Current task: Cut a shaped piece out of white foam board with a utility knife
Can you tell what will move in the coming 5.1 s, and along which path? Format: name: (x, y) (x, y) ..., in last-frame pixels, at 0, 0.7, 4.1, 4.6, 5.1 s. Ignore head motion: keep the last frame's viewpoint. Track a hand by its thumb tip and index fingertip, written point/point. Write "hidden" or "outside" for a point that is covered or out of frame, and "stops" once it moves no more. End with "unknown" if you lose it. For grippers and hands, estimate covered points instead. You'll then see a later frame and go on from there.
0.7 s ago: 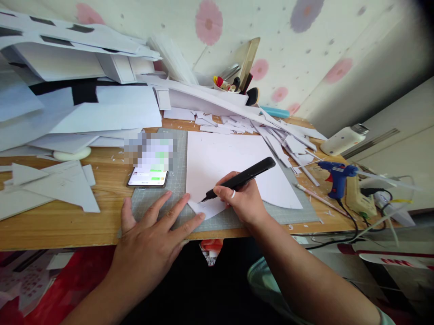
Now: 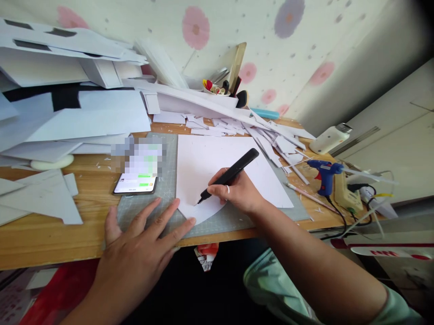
black utility knife: (230, 175) (239, 171) (244, 153) (243, 160) (220, 166)
left hand: (172, 238)/(192, 221) (165, 238)/(192, 221) (182, 244)/(192, 222) (170, 237)/(186, 210) (171, 239)/(186, 211)
right hand: (206, 189)/(211, 189) (217, 182)/(221, 183) (228, 163)/(233, 163) (215, 155)/(225, 165) (190, 168)/(199, 177)

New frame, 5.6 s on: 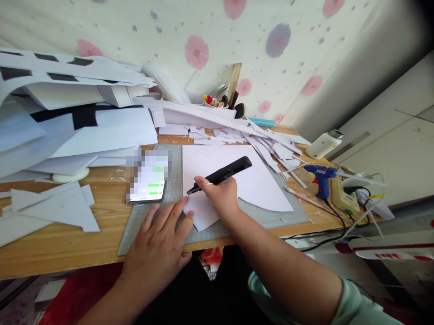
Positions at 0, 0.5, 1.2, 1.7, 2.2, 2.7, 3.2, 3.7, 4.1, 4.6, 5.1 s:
black utility knife: (221, 174) (221, 174) (221, 175) (225, 173) (234, 172) (243, 171) (248, 171) (250, 171) (266, 173) (225, 185) (222, 188)
left hand: (184, 245)/(193, 216) (184, 247)/(193, 216) (176, 243)/(191, 215) (176, 243)/(191, 215) (176, 241)/(191, 214) (176, 239)/(190, 214) (175, 239)/(189, 213) (174, 236)/(188, 213) (182, 241)/(192, 216) (186, 245)/(202, 223) (184, 243)/(201, 223)
right hand: (195, 177)/(204, 187) (195, 176)/(205, 188) (198, 177)/(205, 186) (204, 176)/(211, 185) (213, 175)/(220, 183) (222, 174)/(229, 182) (228, 174)/(234, 180) (230, 172)/(234, 177) (246, 169)/(249, 175) (200, 191)/(210, 197) (193, 196)/(207, 206)

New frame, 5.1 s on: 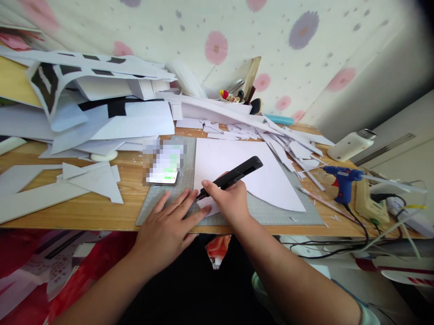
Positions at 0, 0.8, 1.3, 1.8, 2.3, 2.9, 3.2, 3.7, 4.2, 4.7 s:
black utility knife: (231, 177) (233, 179) (243, 175) (247, 171) (248, 169) (241, 169) stops
left hand: (192, 225)/(208, 209) (187, 225)/(208, 208) (186, 224)/(207, 208) (185, 223)/(206, 207) (187, 222)/(206, 207) (197, 225)/(218, 204) stops
right hand: (203, 181)/(215, 192) (208, 183)/(219, 190) (218, 179)/(228, 186) (224, 177)/(233, 182) (226, 176)/(233, 179) (218, 177)/(226, 181) stops

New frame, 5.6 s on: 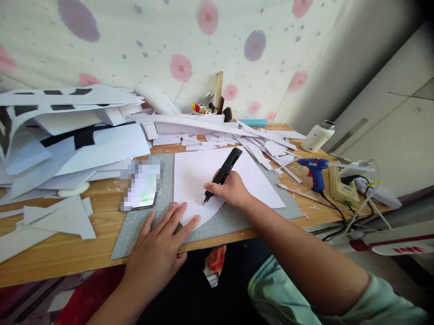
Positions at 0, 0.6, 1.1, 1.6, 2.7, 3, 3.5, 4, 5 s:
black utility knife: (223, 174) (225, 168) (228, 166) (229, 167) (229, 163) (229, 162) (252, 160) (259, 159) (258, 160)
left hand: (176, 245)/(199, 218) (174, 245)/(199, 219) (173, 242)/(198, 218) (204, 237)/(214, 214) (198, 234)/(210, 215) (199, 238)/(212, 219) (174, 211)/(165, 200) (207, 211)/(199, 199) (205, 215)/(204, 201)
right hand: (205, 186)/(213, 188) (208, 182)/(217, 181) (211, 179)/(218, 177) (210, 182)/(218, 183) (212, 176)/(219, 176) (212, 176)/(219, 176) (235, 160)/(241, 166) (245, 157)/(248, 164) (246, 157)/(250, 164)

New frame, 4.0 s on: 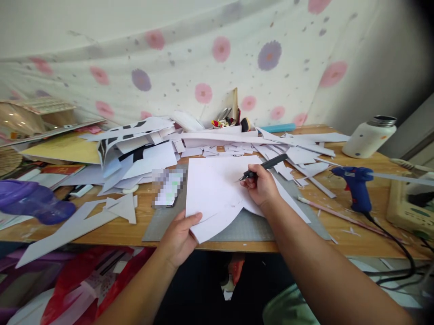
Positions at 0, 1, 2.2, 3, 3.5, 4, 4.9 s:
black utility knife: (264, 167) (264, 168) (259, 169) (250, 173) (240, 205) (265, 223) (269, 218)
large white foam board: (229, 188) (227, 187) (225, 188) (225, 188) (225, 188) (225, 189) (183, 134)
small curved foam board offcut: hidden (202, 211) (198, 215) (140, 268) hidden hidden hidden
left hand: (206, 213)/(205, 203) (204, 216)/(208, 205) (199, 206)/(202, 202) (130, 243)/(129, 230) (187, 216)/(186, 205) (188, 181)/(194, 187) (176, 164)/(175, 157)
right hand: (249, 166)/(254, 173) (251, 166)/(256, 172) (243, 170)/(250, 172) (232, 181)/(236, 177) (214, 213)/(221, 207) (232, 231)/(238, 217) (244, 207)/(245, 181)

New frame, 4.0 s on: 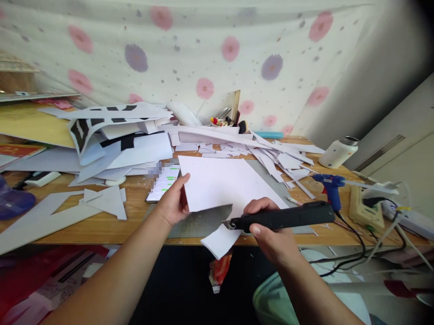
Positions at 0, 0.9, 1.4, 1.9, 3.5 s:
black utility knife: (279, 218) (280, 214) (243, 167) (241, 166) (245, 161)
large white foam board: (227, 187) (195, 128) (199, 118) (220, 135) (206, 125)
left hand: (193, 177)/(197, 183) (186, 158)/(186, 150) (193, 141)/(191, 132) (211, 152)/(205, 141) (215, 151)/(200, 138)
right hand: (249, 226)/(251, 213) (256, 204)/(256, 180) (239, 159)/(242, 150) (237, 159)/(235, 165) (237, 164)/(236, 155)

